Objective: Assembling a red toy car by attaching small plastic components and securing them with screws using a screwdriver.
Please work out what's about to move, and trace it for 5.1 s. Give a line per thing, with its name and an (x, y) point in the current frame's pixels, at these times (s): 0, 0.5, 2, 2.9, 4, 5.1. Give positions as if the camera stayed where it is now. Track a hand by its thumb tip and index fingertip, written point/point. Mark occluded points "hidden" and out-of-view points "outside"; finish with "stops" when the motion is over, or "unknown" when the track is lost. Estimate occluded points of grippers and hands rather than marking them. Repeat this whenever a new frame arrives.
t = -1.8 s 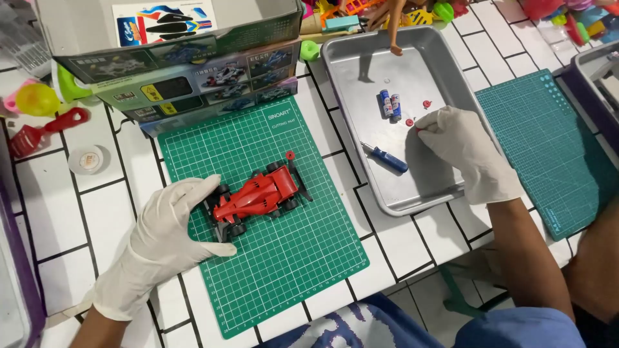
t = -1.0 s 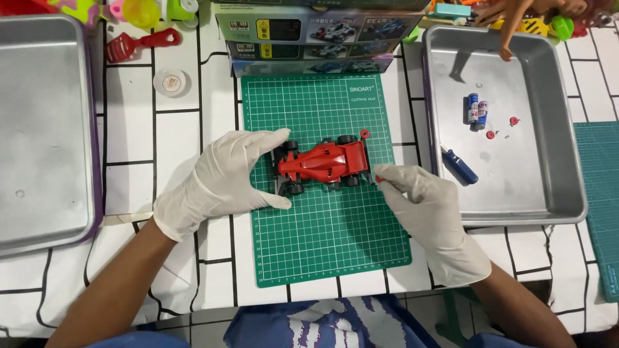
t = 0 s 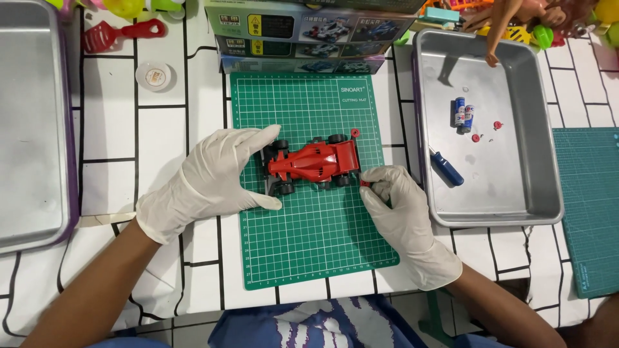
red toy car: (309, 162) (309, 162) (320, 189) stops
small red plastic roller: (365, 183) (363, 183) (373, 214) stops
small red plastic roller: (497, 125) (497, 125) (510, 117) (302, 146) (272, 166) (272, 168)
left hand: (279, 213)/(276, 125) (278, 210)/(274, 127) (280, 230)/(276, 144) (258, 151)/(249, 111) (266, 145)/(250, 117) (257, 146)/(251, 116)
right hand: (364, 188)/(365, 178) (356, 192)/(370, 176) (520, 126)/(509, 116) (306, 150)/(292, 142) (268, 167)/(259, 161) (261, 159)/(262, 161)

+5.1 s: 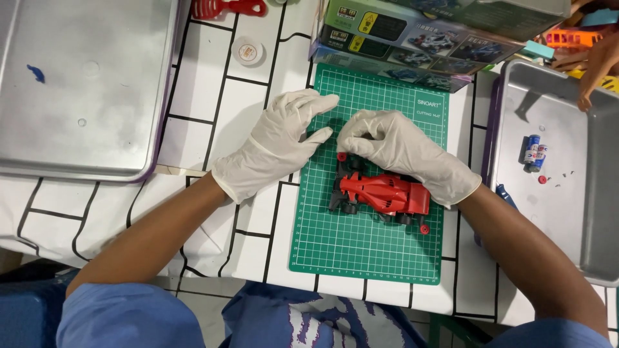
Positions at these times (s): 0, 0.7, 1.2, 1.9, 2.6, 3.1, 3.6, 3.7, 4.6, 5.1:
red toy car: (382, 193) (382, 193) (382, 193) (400, 178) (400, 177) (407, 172) stops
small red plastic roller: (542, 179) (542, 179) (542, 179) (543, 176) (481, 187) (421, 198) (367, 211) (369, 210) (367, 210) hidden
left hand: (332, 133)/(334, 103) (324, 137)/(342, 109) (330, 233)/(366, 142) (356, 220)/(391, 135) (351, 215)/(387, 139) (359, 221)/(389, 143) (361, 206)/(382, 138) stops
right hand: (339, 145)/(336, 147) (349, 143)/(352, 141) (561, 154)/(544, 151) (548, 183)/(544, 175) (539, 160)/(542, 148) (424, 214)/(422, 196) (362, 214)/(365, 194) (365, 211)/(369, 191) (362, 209)/(366, 201) (360, 216)/(363, 207)

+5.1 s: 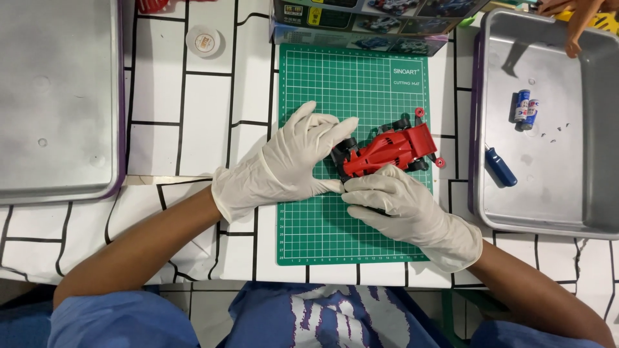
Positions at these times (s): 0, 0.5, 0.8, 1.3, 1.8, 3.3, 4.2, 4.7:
right hand: (345, 205)/(346, 196) (349, 197)/(345, 190) (354, 196)/(345, 191) (351, 199)/(348, 196) (354, 199)/(352, 189) (351, 207)/(354, 196) (355, 199)/(353, 197) (357, 194)/(350, 199)

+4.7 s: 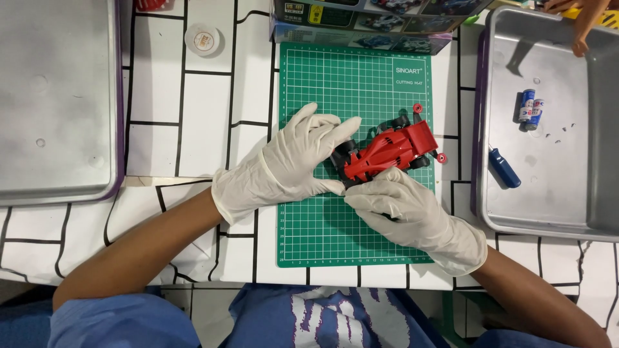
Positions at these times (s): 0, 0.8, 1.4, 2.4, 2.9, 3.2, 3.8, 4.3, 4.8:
small red plastic roller: (350, 203) (347, 202) hidden hidden (357, 202) stops
right hand: (356, 196)/(349, 202) (361, 186)/(348, 192) (357, 196)/(352, 186) (356, 199)/(354, 182) (356, 204)/(348, 178) (361, 206)/(356, 179) (364, 207)/(363, 178) (369, 207)/(365, 195) (363, 200)/(360, 182)

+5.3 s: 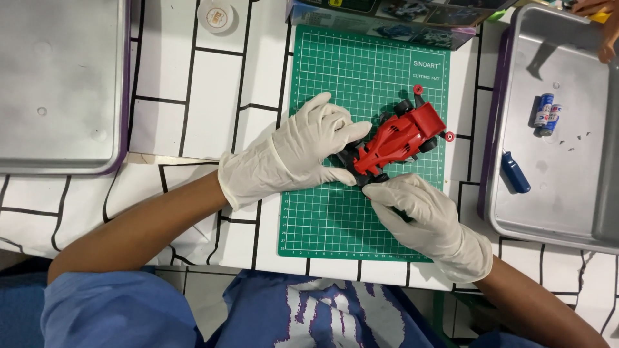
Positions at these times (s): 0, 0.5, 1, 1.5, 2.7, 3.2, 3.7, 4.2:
left hand: (353, 184)/(366, 128) (352, 182)/(365, 127) (352, 183)/(365, 125) (353, 185)/(367, 122) (350, 184)/(363, 125) (351, 183)/(364, 124) (350, 191)/(369, 116) (403, 182)/(385, 101)
right hand: (377, 189)/(401, 193) (374, 190)/(379, 178) (368, 195)/(377, 170) (370, 195)/(380, 167) (371, 199)/(377, 171) (382, 195)/(380, 177) (396, 199)/(396, 169) outside/(614, 115)

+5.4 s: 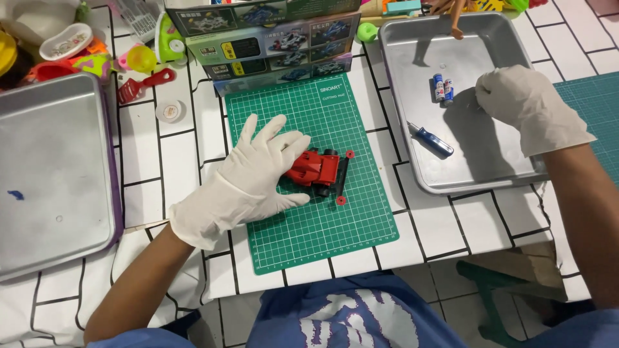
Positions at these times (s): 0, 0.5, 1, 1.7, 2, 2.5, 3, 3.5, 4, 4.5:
small red plastic roller: (340, 200) (346, 202) (342, 197) (332, 215) stops
left hand: (308, 207)/(305, 140) (338, 198)/(334, 149) (330, 191)/(327, 144) (324, 195)/(325, 156) (323, 198)/(321, 156) (323, 199)/(322, 156) (325, 202)/(322, 156) stops
right hand: (488, 89)/(497, 103) (421, 100)/(413, 102) (359, 155)/(358, 150) (357, 165)/(343, 138) (357, 165)/(341, 138) (355, 169)/(341, 144) (354, 169)/(335, 150) (354, 172)/(338, 144) stops

